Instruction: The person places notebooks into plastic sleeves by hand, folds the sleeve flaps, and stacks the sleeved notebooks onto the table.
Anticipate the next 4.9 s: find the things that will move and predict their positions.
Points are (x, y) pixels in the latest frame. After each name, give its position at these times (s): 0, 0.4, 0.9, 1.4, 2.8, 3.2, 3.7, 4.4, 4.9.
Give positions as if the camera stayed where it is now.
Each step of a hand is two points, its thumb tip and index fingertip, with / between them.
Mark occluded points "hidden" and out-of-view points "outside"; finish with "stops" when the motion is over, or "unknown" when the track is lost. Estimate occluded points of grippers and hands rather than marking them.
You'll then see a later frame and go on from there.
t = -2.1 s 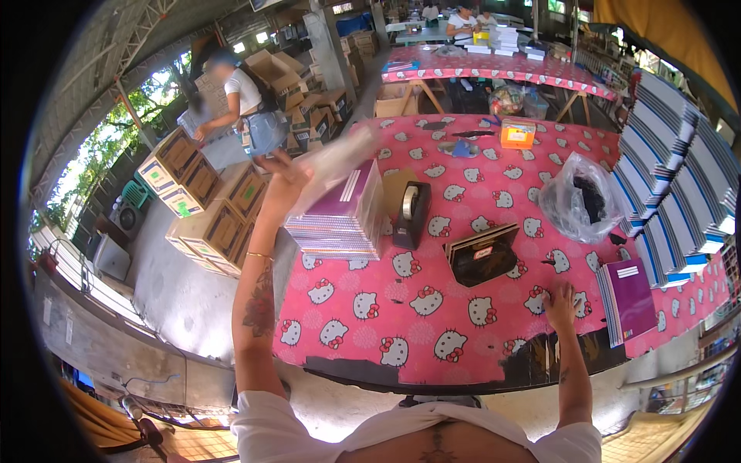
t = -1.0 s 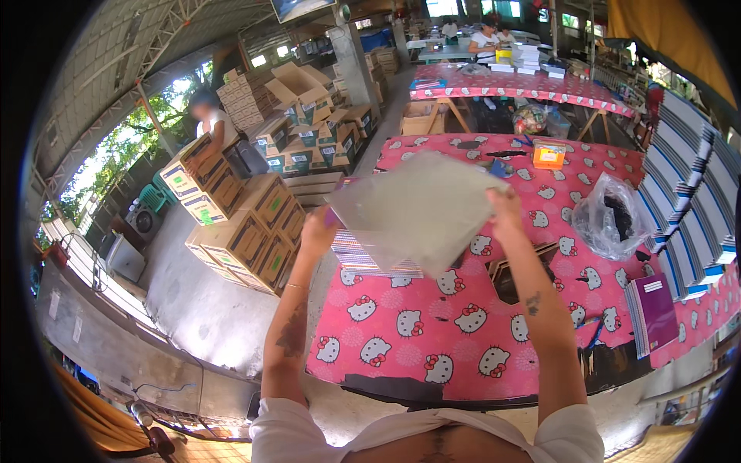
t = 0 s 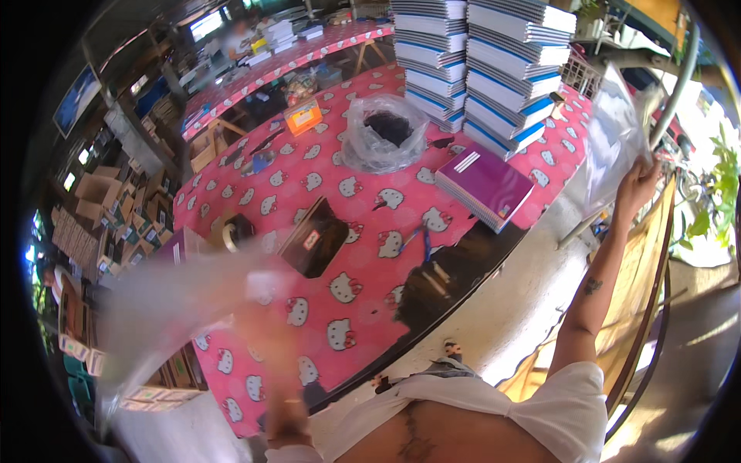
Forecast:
large clear plastic sleeve: (174, 307) (162, 273) (368, 294) (119, 324) (373, 276) (373, 276) (373, 276) (383, 275) (365, 295)
folded clear plastic sleeves: (616, 133) (598, 115) (547, 159) (559, 152) (578, 165) stops
dark brown pouch with label: (314, 238) (314, 238) (314, 238) (314, 238) (314, 238) (306, 196) (561, 172) (553, 150) (553, 150)
blue-handled pliers: (419, 238) (419, 238) (419, 238) (419, 238) (428, 236) (479, 211) (615, 175) hidden hidden
left hand: (168, 317)/(150, 296) (149, 427)/(107, 403) (277, 335)/(268, 307) (233, 342)/(210, 321) (266, 260)/(235, 266) (295, 207)/(293, 191) (555, 154)/(556, 144) (402, 221)/(391, 208) (360, 327)/(340, 316)
right hand: (642, 159)/(650, 153) (632, 131)/(634, 129) (562, 174)/(568, 177) (578, 166)/(577, 170) (441, 246)/(430, 228) (488, 224)/(487, 206) (615, 174)/(618, 171) (579, 139)/(584, 137) (578, 137)/(577, 133)

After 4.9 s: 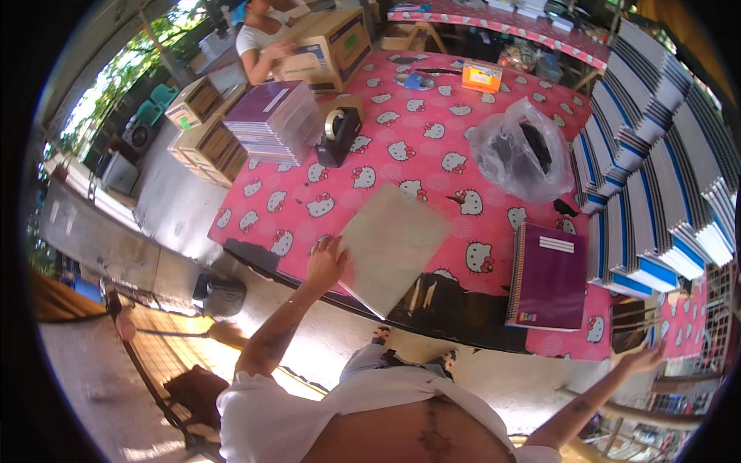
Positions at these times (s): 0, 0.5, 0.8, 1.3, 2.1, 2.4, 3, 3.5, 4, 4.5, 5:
large clear plastic sleeve: (388, 247) (386, 244) (403, 273) (437, 299) (268, 282) (376, 245) (405, 282) (414, 244) (386, 262) (377, 211) (403, 247)
left hand: (348, 259)/(345, 237) (334, 220)/(346, 208) (335, 247)/(344, 222) (372, 240)/(397, 227) (232, 253)/(248, 248) (312, 198)/(316, 183) (353, 295)/(361, 290) (434, 108)/(438, 97) (337, 221)/(335, 195) (284, 137)/(329, 128) (374, 215)/(399, 195)
right hand: (661, 344)/(665, 340) (447, 215)/(463, 191) (461, 256)/(461, 251) (503, 306)/(524, 282) (399, 285)/(405, 258) (442, 274)/(413, 252) (457, 312)/(448, 300) (458, 294)/(463, 289) (449, 305)/(444, 303) (466, 296)/(457, 289) (426, 273)/(416, 268)

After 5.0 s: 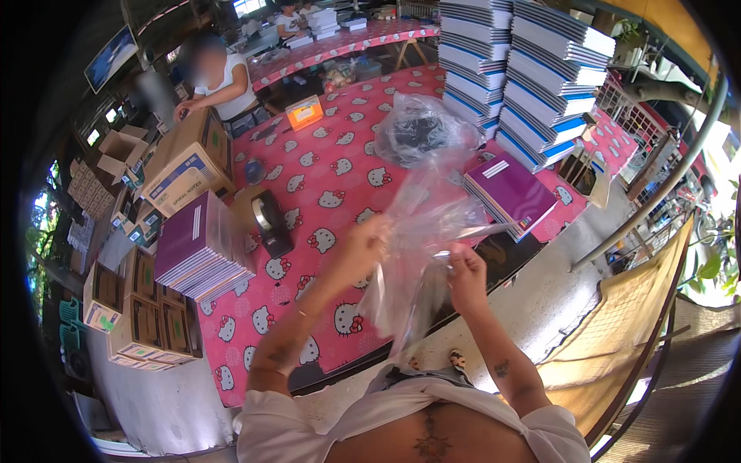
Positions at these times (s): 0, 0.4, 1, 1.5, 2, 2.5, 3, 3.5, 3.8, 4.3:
large clear plastic sleeve: (423, 249) (380, 249) (396, 245) (397, 226) stops
small stack of purple and blue notebooks: (509, 196) (509, 196) (509, 196) (509, 198) (523, 215) (543, 230) (525, 185) (535, 198) (540, 192) (519, 177)
left hand: (385, 242)/(390, 213) (299, 185)/(299, 181) (363, 161)/(356, 148) (504, 236)/(507, 201) (514, 228)/(489, 229) (518, 258)/(530, 226) (522, 193)/(503, 164) (519, 202)/(500, 172) (563, 190)/(553, 139) (516, 185)/(487, 166)
right hand: (456, 248)/(444, 254) (474, 303)/(470, 304) (545, 245)/(550, 244) (527, 185)/(528, 195) (545, 214)/(544, 220) (575, 219)/(563, 227) (563, 182)/(560, 171) (559, 210)/(560, 191) (552, 212)/(554, 189) (544, 200)/(548, 171)

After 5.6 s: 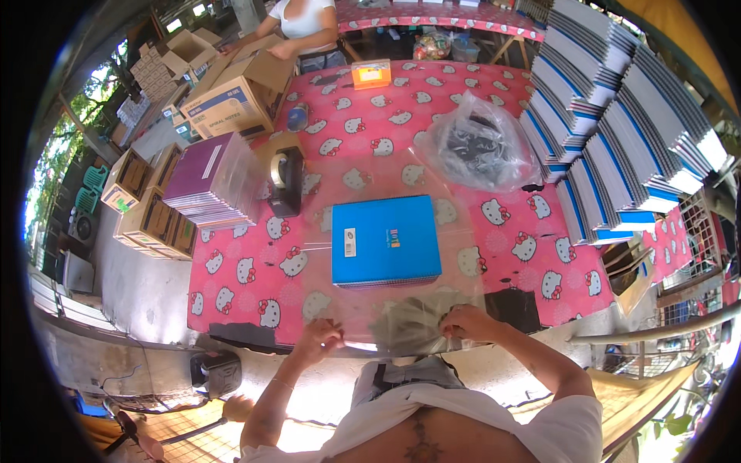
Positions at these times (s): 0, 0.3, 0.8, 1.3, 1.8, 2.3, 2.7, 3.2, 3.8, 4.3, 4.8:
large clear plastic sleeve: (391, 260) (387, 260) (385, 261) (389, 246) (384, 246) (376, 243) (388, 241) (384, 236) (380, 231) (383, 238) (385, 234)
left hand: (342, 339)/(343, 331) (343, 338)/(340, 332) (344, 341)/(342, 329) (303, 236)/(305, 241) (317, 248)/(325, 249) (297, 237)/(302, 238) (364, 174)/(364, 170) (368, 173)/(367, 165) (370, 156)/(368, 153) (385, 239)/(384, 230) (379, 244)/(382, 230)
right hand: (446, 337)/(444, 328) (441, 341)/(439, 332) (440, 330)/(444, 320) (476, 221)/(479, 223) (441, 222)/(440, 227) (390, 272)/(392, 248) (364, 292)/(366, 258) (361, 293)/(362, 258) (361, 293)/(361, 257) (364, 294)/(366, 260) (443, 197)/(443, 187)

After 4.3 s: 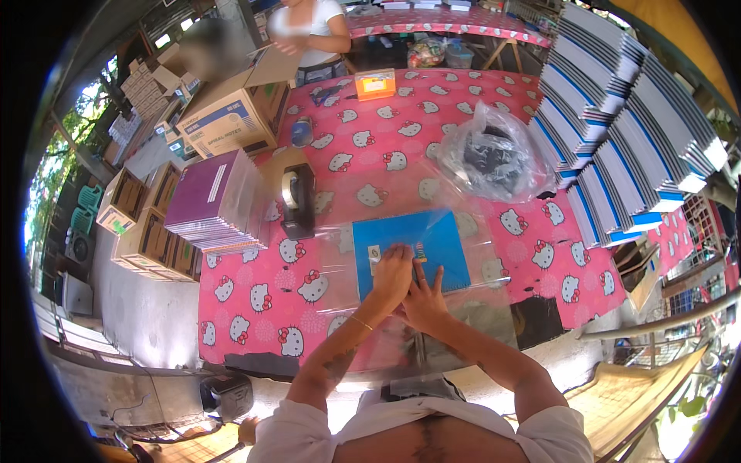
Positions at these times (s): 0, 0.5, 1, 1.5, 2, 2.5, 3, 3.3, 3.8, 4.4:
large clear plastic sleeve: (411, 257) (407, 251) (407, 254) (404, 258) (397, 256) (394, 257) (404, 260) (402, 260) (412, 262) (414, 279)
left hand: (410, 258)/(408, 248) (403, 262)/(405, 248) (403, 262)/(404, 254) (408, 271)/(407, 259) (284, 221)/(282, 222) (285, 237)/(283, 240) (411, 256)/(403, 263) (404, 278)/(383, 276) (385, 287)/(373, 281) (397, 364)/(385, 325)
right hand: (391, 314)/(391, 280) (461, 210)/(461, 199) (414, 308)/(418, 274) (421, 301)/(417, 257) (428, 298)/(421, 260) (430, 299)/(422, 262) (426, 298)/(423, 263) (412, 268)/(411, 248) (446, 258)/(439, 252) (451, 357)/(458, 320)

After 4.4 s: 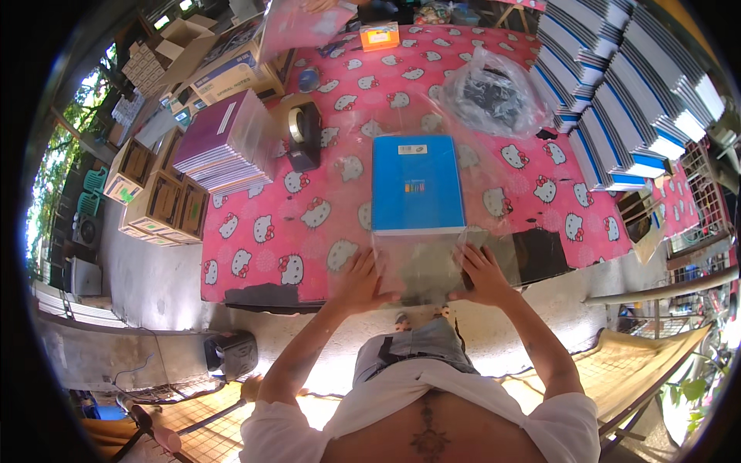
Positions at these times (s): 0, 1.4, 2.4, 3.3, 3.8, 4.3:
large clear plastic sleeve: (417, 203) (417, 190) (418, 183) (417, 189) (414, 185) (418, 180)
left hand: (398, 293)/(386, 250) (391, 252)/(389, 233) (421, 242)/(423, 230) (401, 259)/(405, 243) (411, 242)/(413, 232) (415, 223)/(414, 220)
right hand: (453, 288)/(461, 248) (459, 241)/(461, 224) (433, 244)/(435, 221) (441, 255)/(435, 239) (434, 252)/(438, 236) (425, 230)/(428, 224)

